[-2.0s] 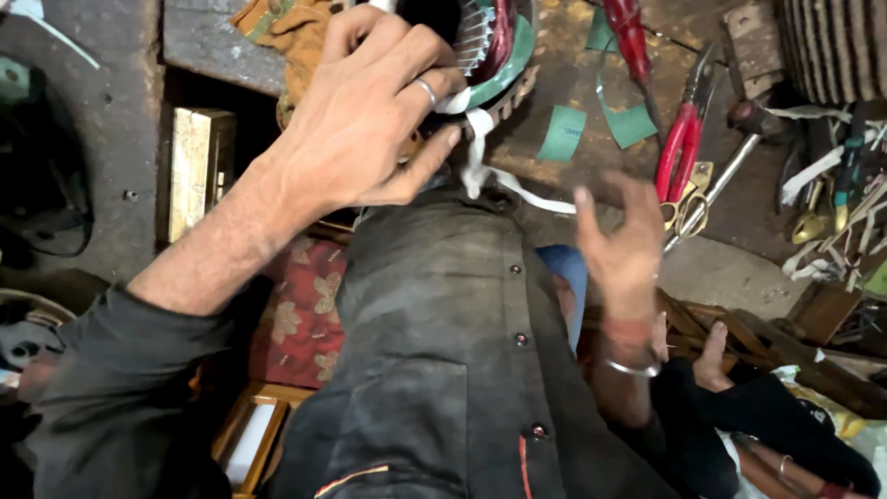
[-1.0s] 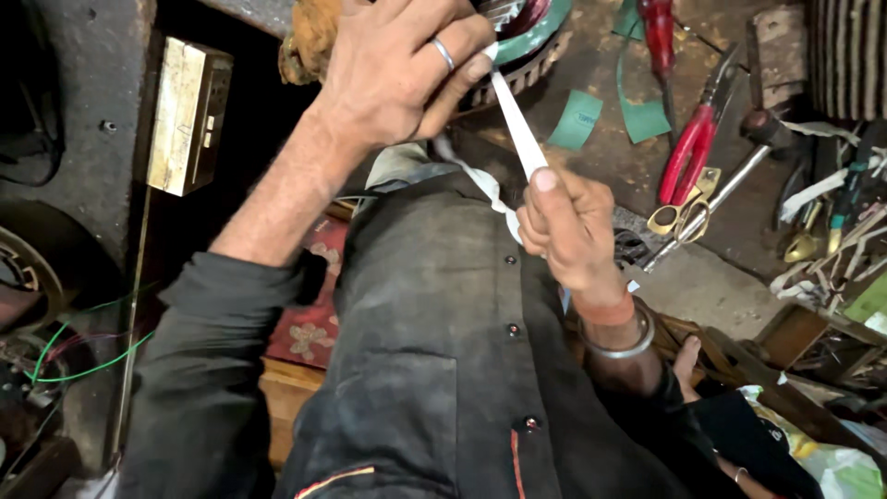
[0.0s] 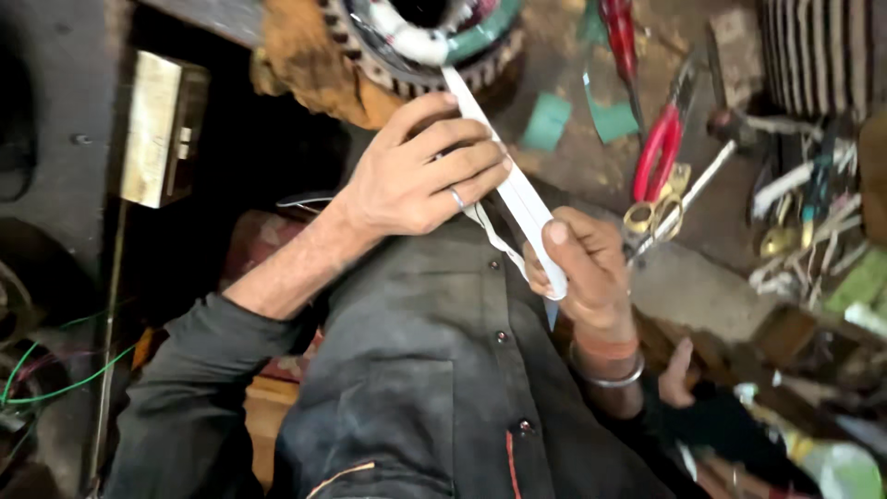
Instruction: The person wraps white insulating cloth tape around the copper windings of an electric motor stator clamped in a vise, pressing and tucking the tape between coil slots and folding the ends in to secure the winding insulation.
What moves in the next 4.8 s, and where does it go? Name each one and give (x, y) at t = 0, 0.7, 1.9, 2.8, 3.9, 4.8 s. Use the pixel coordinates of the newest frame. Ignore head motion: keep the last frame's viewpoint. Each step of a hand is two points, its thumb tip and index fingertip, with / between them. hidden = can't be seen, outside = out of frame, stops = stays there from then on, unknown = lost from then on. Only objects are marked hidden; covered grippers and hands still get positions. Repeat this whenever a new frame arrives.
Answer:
white cloth tape strip: (520, 201) (492, 126) (565, 281) outside (582, 321) (470, 303)
left hand: (484, 169)/(509, 152) (599, 261)/(617, 239) (550, 301)/(564, 224) (664, 406)/(635, 275) (523, 453)/(520, 330) (390, 386)/(295, 259)
right hand: (558, 225)/(545, 245) (547, 277)/(608, 226) (626, 339)/(626, 314) (666, 393)/(668, 360) (630, 314)/(596, 300) (834, 392)/(816, 391)

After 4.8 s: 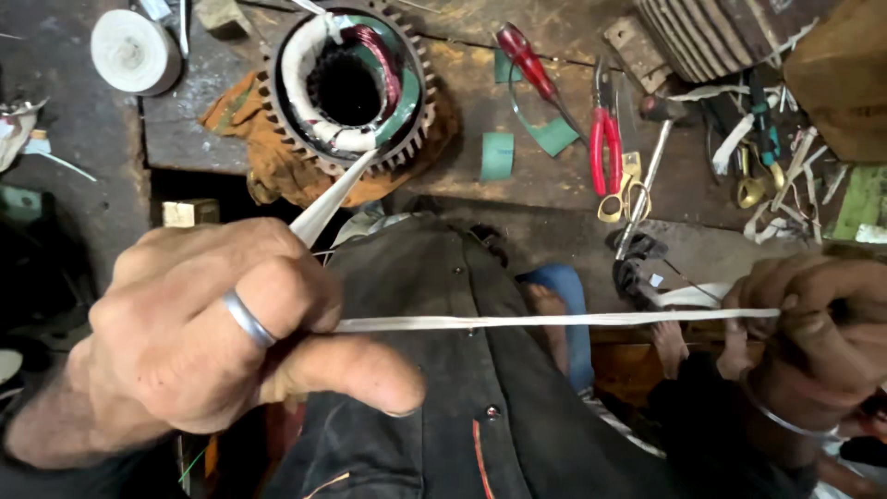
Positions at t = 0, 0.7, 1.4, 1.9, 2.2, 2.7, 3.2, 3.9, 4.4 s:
white cloth tape strip: (457, 323) (469, 281) (369, 181) (333, 224) (279, 204) (294, 201) (354, 205) (305, 163) (390, 156)
thin copper wire needle: hidden (784, 25) (298, 159) (218, 131) (300, 163) (440, 218) hidden hidden hidden
left hand: (380, 391)/(290, 317) (386, 343)/(356, 330) (321, 182)/(344, 188) (226, 157)/(262, 169) (436, 213)/(455, 252) (403, 248)/(407, 288) (497, 215)/(523, 203) (436, 162)/(437, 122) (440, 164)/(426, 163)
right hand: (826, 312)/(814, 316) (590, 215)/(615, 211) (446, 365)/(405, 349) (446, 296)/(414, 277) (443, 203)/(433, 188) outside (545, 155)/(517, 91) (417, 107)/(389, 76) (351, 91)/(330, 86)

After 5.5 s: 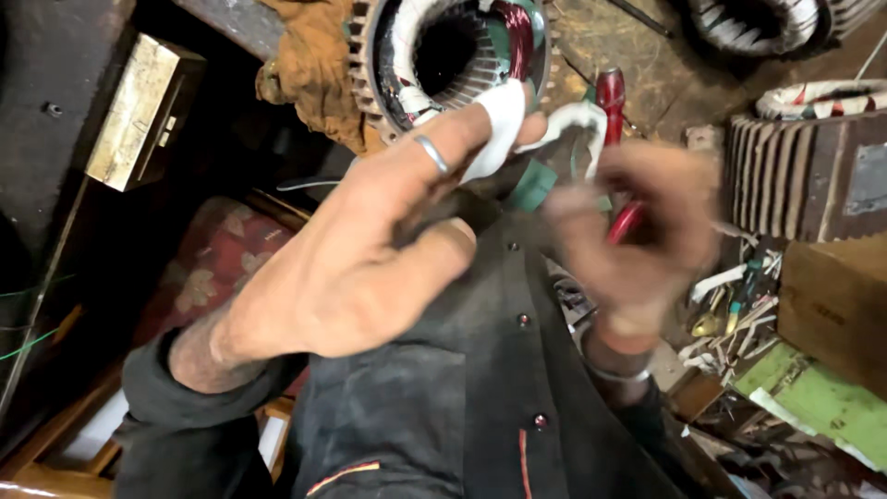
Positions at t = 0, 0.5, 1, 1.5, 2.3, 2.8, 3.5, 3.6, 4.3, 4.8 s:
white cloth tape strip: (499, 128) (582, 92) (547, 141) (583, 137) (427, 163) (421, 174) (463, 152) (461, 147) (510, 123) (493, 73)
left hand: (450, 234)/(497, 124) (518, 160)/(524, 109) (441, 177)/(451, 163) (437, 184)/(456, 175) (434, 202)/(450, 181) (432, 217)/(452, 189) (426, 168)/(444, 153) (433, 172)/(448, 155) (460, 170)/(463, 155) (437, 169)/(469, 148)
right hand: (585, 174)/(624, 142) (566, 177)/(555, 157) (597, 191)/(558, 160) (659, 177)/(596, 185) (502, 201)/(512, 182) (483, 191)/(475, 174) (487, 198)/(488, 192) (488, 192)/(494, 188) (514, 145)/(523, 134) (495, 119)/(508, 97)

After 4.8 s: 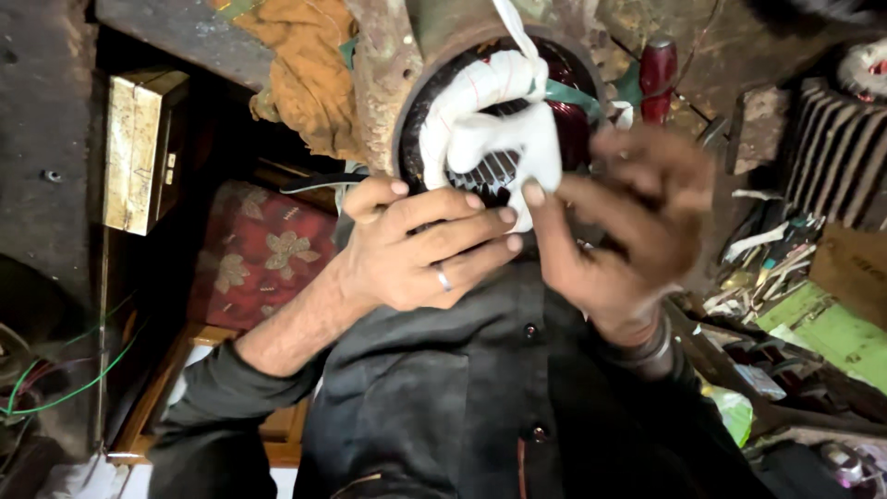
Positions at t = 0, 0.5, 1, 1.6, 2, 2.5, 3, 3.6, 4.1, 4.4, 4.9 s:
white cloth tape strip: (534, 146) (531, 159) (536, 208) (551, 238) (560, 274) (605, 336) (485, 267) (499, 308) (468, 297) (486, 280) (473, 320)
electric motor stator with copper windings: (492, 118) (492, 118) (492, 118) (492, 118) (492, 118) (524, 150) (478, 119) (448, 127) (449, 162) stops
left hand: (476, 248)/(511, 240) (496, 230)/(510, 201) (499, 222)/(506, 203) (497, 229)/(506, 210) (502, 219)/(504, 195) (562, 216)/(538, 196) (468, 231)/(446, 172) (456, 240)/(441, 197) (429, 288)/(448, 279) (430, 291)/(457, 288) (410, 306)/(446, 296)
right hand: (537, 193)/(553, 182) (607, 145)/(649, 118) (557, 219)/(566, 220) (539, 243)/(542, 219) (578, 342)/(561, 305) (654, 295)/(617, 313) (481, 366)/(512, 366) (545, 313)/(534, 323) (478, 356)/(459, 357) (514, 323)/(485, 312) (511, 323)/(472, 343)

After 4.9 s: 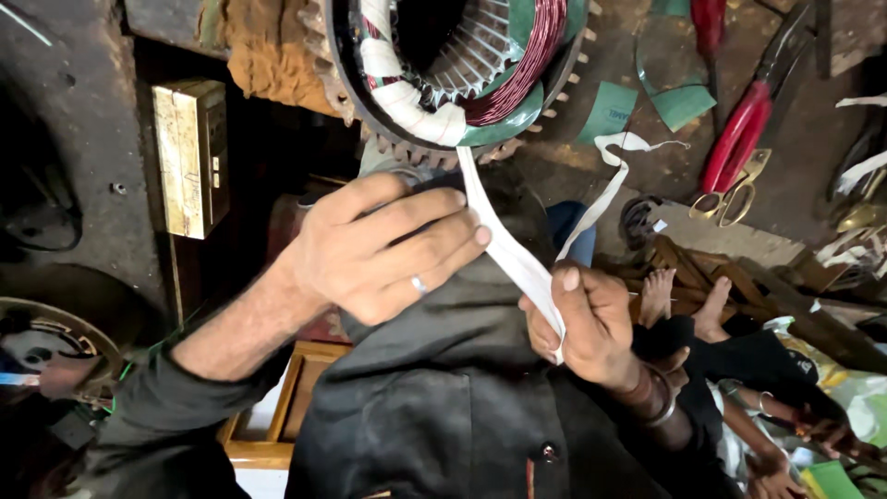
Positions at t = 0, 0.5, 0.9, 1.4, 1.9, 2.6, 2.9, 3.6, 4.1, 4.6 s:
white cloth tape strip: (520, 263) (468, 211) (445, 211) (438, 210) (439, 211) (451, 219) (457, 209) (440, 222) (551, 218) (530, 287)
left hand: (441, 244)/(478, 224) (434, 244)/(463, 227) (350, 488)/(393, 498) unknown
right hand: (568, 270)/(528, 301) (490, 203)/(472, 180) (474, 192)/(463, 183) (470, 195)/(456, 178) (472, 195)/(450, 183) (475, 199)/(462, 193) (487, 199)/(467, 193) (474, 212)/(450, 191) (674, 229)/(686, 192) (660, 109)/(659, 91)

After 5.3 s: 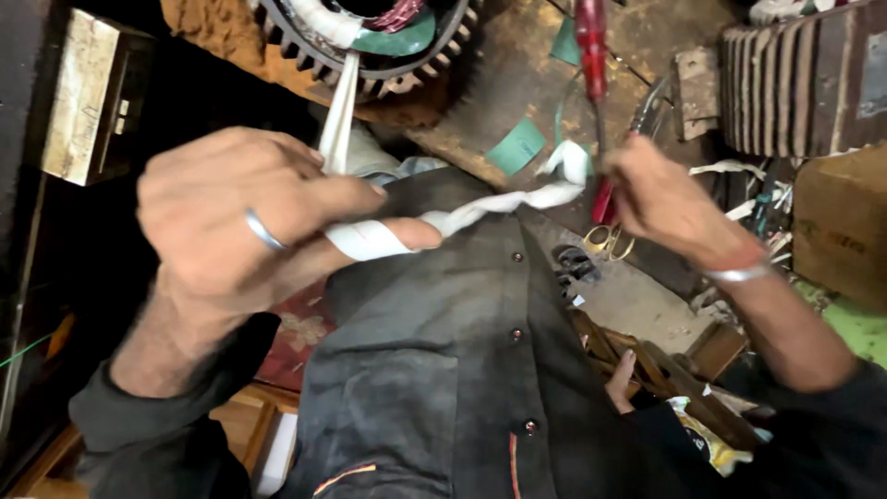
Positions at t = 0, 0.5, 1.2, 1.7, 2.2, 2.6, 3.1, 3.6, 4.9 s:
white cloth tape strip: (416, 233) (382, 235) (442, 200) (302, 105) (274, 77) (321, 146) (322, 89) (436, 198) (419, 86)
thin copper wire needle: hidden hidden (669, 184) (488, 130) (443, 160) hidden hidden hidden hidden
left hand: (410, 232)/(362, 191) (335, 180)/(262, 144) (372, 240)/(389, 189) (459, 143)/(450, 145) (392, 164)/(383, 198) (464, 197)/(469, 208) (393, 93)/(435, 74) (330, 108)/(349, 70) (353, 117)/(342, 84)
right hand: (609, 176)/(596, 155) (648, 320)/(622, 322) (748, 120)/(724, 136) (536, 88)/(553, 121) (703, 32)/(655, 71) (575, 187)/(612, 134) (529, 97)/(533, 63) (485, 192)/(515, 192) (493, 166)/(463, 178)

